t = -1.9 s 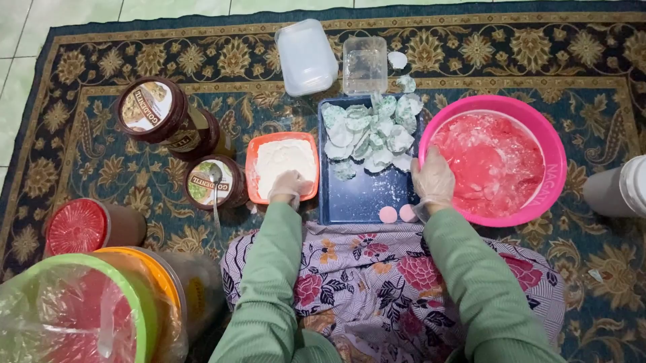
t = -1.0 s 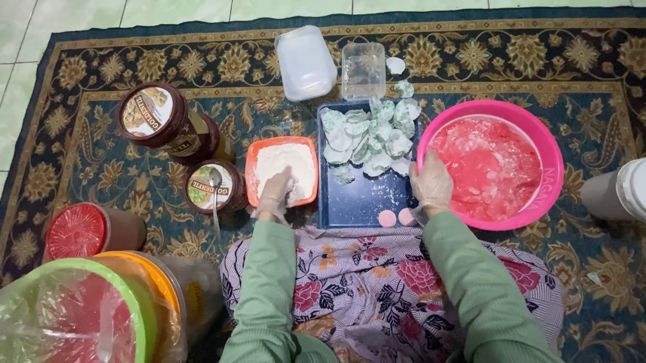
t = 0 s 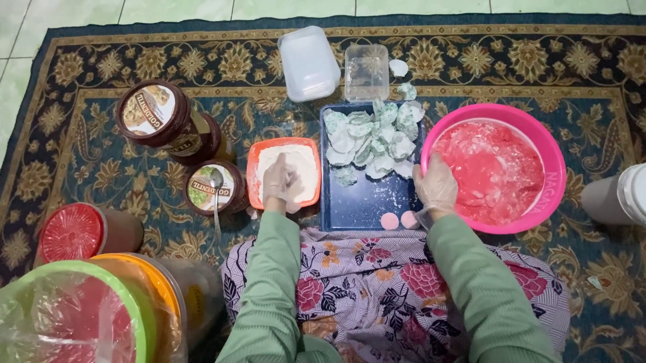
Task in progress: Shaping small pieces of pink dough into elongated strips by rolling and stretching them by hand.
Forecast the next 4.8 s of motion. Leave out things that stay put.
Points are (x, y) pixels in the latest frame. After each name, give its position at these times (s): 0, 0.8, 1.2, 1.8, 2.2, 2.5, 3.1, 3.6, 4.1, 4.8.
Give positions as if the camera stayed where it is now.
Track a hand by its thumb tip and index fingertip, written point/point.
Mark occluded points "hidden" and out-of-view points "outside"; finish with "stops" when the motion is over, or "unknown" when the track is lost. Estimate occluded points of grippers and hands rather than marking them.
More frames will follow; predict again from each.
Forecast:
left hand: (282, 154)/(289, 168) (274, 153)/(286, 179) (281, 155)/(289, 165) (297, 161)/(294, 162) (289, 158)/(288, 162) (279, 152)/(290, 164) (293, 154)/(292, 159) (298, 161)/(288, 157) (297, 156)/(289, 159) (285, 154)/(286, 159)

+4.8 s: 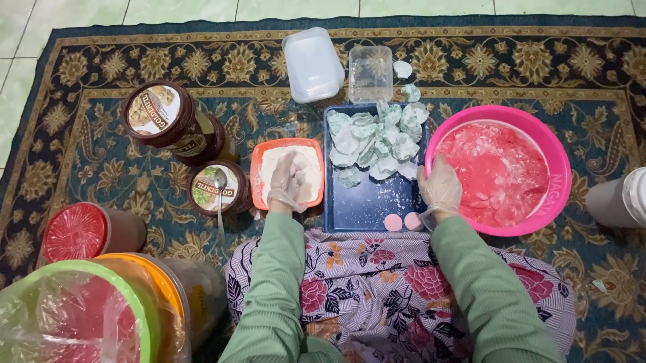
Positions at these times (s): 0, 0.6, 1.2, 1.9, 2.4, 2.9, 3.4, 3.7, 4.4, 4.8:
left hand: (289, 154)/(290, 159) (297, 157)/(298, 156) (286, 158)/(294, 164) (373, 184)/(380, 182) (354, 199)/(362, 169) (340, 163)/(361, 149) (350, 176)/(363, 153) (339, 162)/(364, 150) (347, 160)/(366, 145) (336, 207)/(343, 171)
right hand: (419, 167)/(431, 166) (419, 167)/(432, 165) (406, 162)/(409, 147) (367, 183)/(368, 163) (352, 187)/(349, 167) (344, 206)/(344, 181) (366, 175)/(369, 151) (343, 204)/(345, 178) (357, 182)/(357, 155) (344, 205)/(344, 177)

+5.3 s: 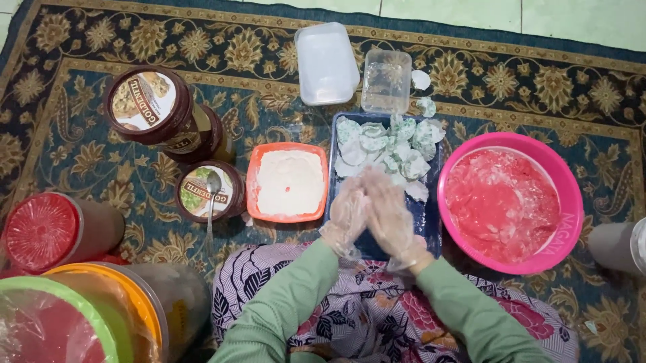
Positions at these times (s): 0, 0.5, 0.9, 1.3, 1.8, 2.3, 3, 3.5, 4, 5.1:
left hand: (354, 176)/(373, 163) (371, 201)/(386, 192) (361, 181)/(382, 172) (349, 207)/(354, 182) (357, 179)/(376, 165) (366, 186)/(392, 171) (352, 201)/(373, 175) (362, 180)/(378, 165) (368, 193)/(381, 173) (361, 181)/(389, 173)
right hand: (365, 207)/(365, 179) (359, 208)/(360, 184) (377, 192)/(377, 170) (340, 226)/(339, 204) (366, 201)/(369, 173) (366, 202)/(371, 176) (342, 229)/(345, 198) (374, 196)/(375, 171) (363, 209)/(364, 181) (394, 180)/(405, 152)

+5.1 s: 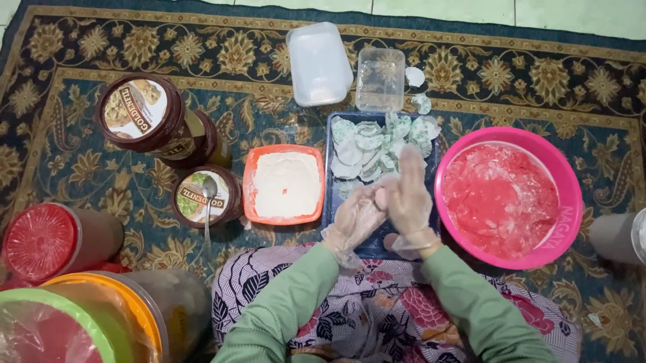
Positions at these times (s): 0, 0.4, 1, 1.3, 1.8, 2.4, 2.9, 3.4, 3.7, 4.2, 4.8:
left hand: (358, 180)/(386, 172) (349, 175)/(375, 165) (346, 188)/(366, 166) (335, 171)/(362, 158) (350, 209)/(349, 176) (344, 189)/(369, 164) (338, 172)/(359, 159) (355, 210)/(355, 185) (347, 174)/(369, 162) (346, 204)/(345, 177) (344, 202)/(357, 178)
right hand: (391, 178)/(400, 149) (357, 201)/(361, 171) (360, 201)/(362, 172) (358, 204)/(356, 177) (351, 211)/(351, 184) (334, 234)/(332, 204) (361, 200)/(359, 176) (358, 204)/(355, 179) (358, 200)/(355, 174) (356, 207)/(351, 181) (336, 229)/(331, 205)

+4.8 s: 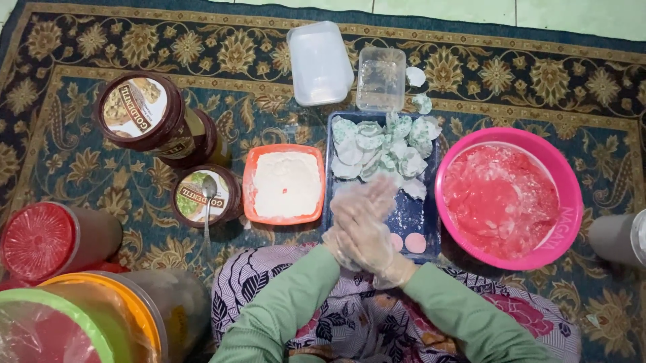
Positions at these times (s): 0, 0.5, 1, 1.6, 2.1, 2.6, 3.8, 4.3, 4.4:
flour-coated pale pink dough ball: hidden hidden hidden (351, 199) (372, 211) (367, 232) hidden hidden hidden
left hand: (347, 201)/(360, 178) (345, 172)/(366, 159) (354, 197)/(366, 172) (333, 169)/(361, 157) (380, 200)/(384, 201) (366, 242)/(371, 230) (460, 244)/(464, 239) (463, 239)/(461, 234) (461, 239)/(460, 233)
right hand: (338, 229)/(333, 204) (357, 203)/(357, 177) (359, 201)/(356, 173) (379, 191)/(370, 165) (453, 185)/(452, 160) (505, 221)/(511, 193) (472, 203)/(470, 182) (467, 201)/(461, 195) (473, 208)/(468, 201)

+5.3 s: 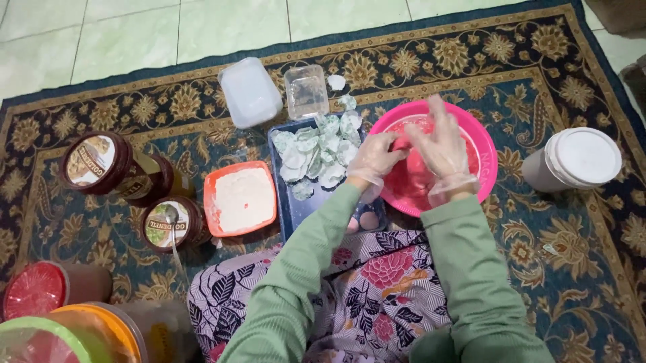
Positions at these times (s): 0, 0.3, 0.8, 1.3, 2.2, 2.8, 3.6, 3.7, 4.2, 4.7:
bright pink dough piece: (402, 142) (385, 135) (365, 133) (323, 171) (320, 196) (321, 187) (324, 186) (329, 188) (323, 190) (324, 176)
left hand: (409, 153)/(404, 142) (396, 143)/(389, 134) (368, 128)/(362, 125) (312, 162)/(324, 164) (322, 191)/(327, 189) (315, 180)/(317, 181) (317, 183)/(328, 182) (321, 184)/(329, 182) (324, 188)/(323, 188) (298, 175)/(298, 176)
right hand: (402, 132)/(429, 97) (383, 161)/(377, 150) (378, 155)/(378, 149) (388, 155)/(400, 131) (317, 219)/(316, 176) (328, 188)/(332, 182) (320, 189)/(324, 178) (314, 196)/(319, 171) (315, 196)/(318, 184) (338, 176)/(347, 164)

